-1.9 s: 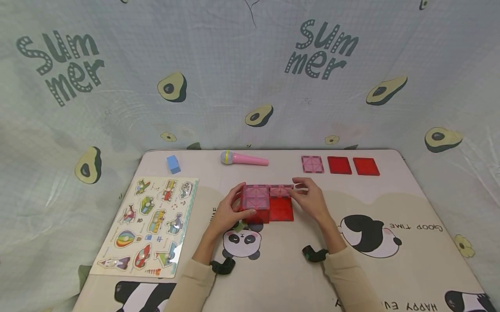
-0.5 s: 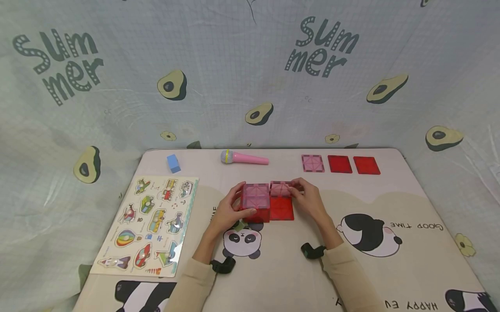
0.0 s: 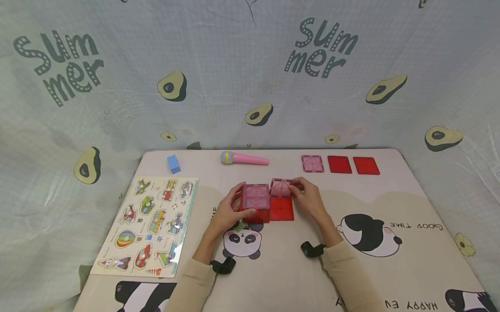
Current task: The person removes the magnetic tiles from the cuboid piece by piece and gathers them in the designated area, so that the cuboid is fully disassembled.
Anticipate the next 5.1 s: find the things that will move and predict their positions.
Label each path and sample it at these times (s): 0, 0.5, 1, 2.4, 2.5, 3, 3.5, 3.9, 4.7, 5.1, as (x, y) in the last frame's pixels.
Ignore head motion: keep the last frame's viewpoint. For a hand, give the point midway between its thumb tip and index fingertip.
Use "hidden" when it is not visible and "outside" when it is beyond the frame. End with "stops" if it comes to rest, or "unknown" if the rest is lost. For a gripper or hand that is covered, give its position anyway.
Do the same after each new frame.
pink square magnetic tile: (282, 188) (288, 184) (299, 184) (315, 187) stops
right hand: (287, 185) (293, 184) (305, 181) (320, 181) (320, 182) (321, 185) (322, 184) (322, 181) (305, 188) (295, 195)

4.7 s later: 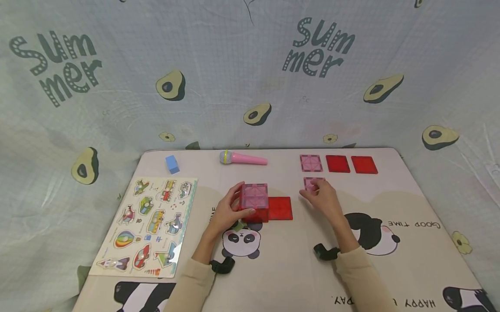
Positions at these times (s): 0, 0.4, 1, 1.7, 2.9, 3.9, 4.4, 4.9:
red square magnetic tile: (280, 208) (280, 208) (280, 208) (279, 208) (280, 207) (283, 204) (293, 197) (308, 189)
right hand: (303, 187) (294, 194) (283, 204) (281, 207) (282, 205) (286, 200) (298, 192) (313, 188)

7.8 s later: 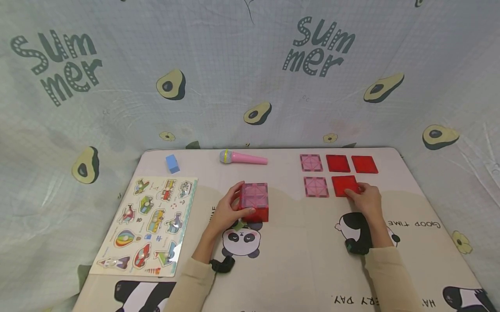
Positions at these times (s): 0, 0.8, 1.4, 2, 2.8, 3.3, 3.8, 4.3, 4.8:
right hand: (350, 186) (349, 187) (347, 180) (334, 173) (307, 174) (288, 179) (272, 185) (263, 195) (261, 196)

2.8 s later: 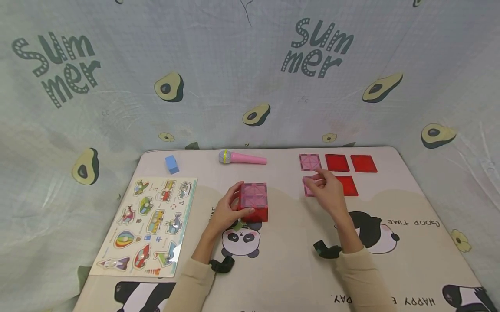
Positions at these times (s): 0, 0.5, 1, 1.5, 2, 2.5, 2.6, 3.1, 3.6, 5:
pink square magnetic tile: (254, 195) (254, 195) (254, 195) (254, 195) (254, 195) (254, 194) (254, 194) (254, 195) (254, 194) (276, 180)
right hand: (306, 174) (287, 180) (271, 186) (262, 195) (261, 197) (261, 196) (261, 195) (260, 195) (260, 193) (282, 181)

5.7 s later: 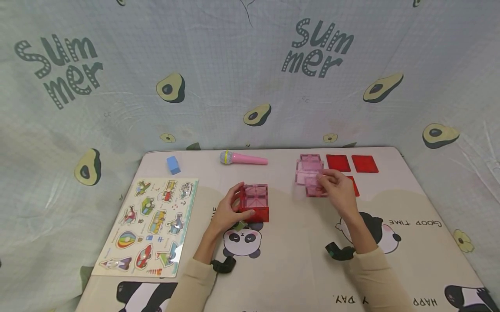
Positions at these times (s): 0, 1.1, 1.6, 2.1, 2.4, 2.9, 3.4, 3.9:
pink square magnetic tile: (309, 173) (360, 171) (375, 176) (377, 183) (376, 185) stops
right hand: (316, 174) (369, 170) (382, 174) (386, 180) (385, 183) (380, 186) stops

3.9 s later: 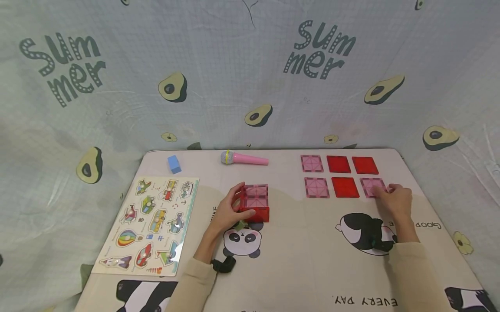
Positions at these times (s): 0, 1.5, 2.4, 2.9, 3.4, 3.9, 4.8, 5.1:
right hand: (381, 187) (352, 173) (317, 180) (300, 185) (286, 191) (270, 199) (260, 214) (260, 214)

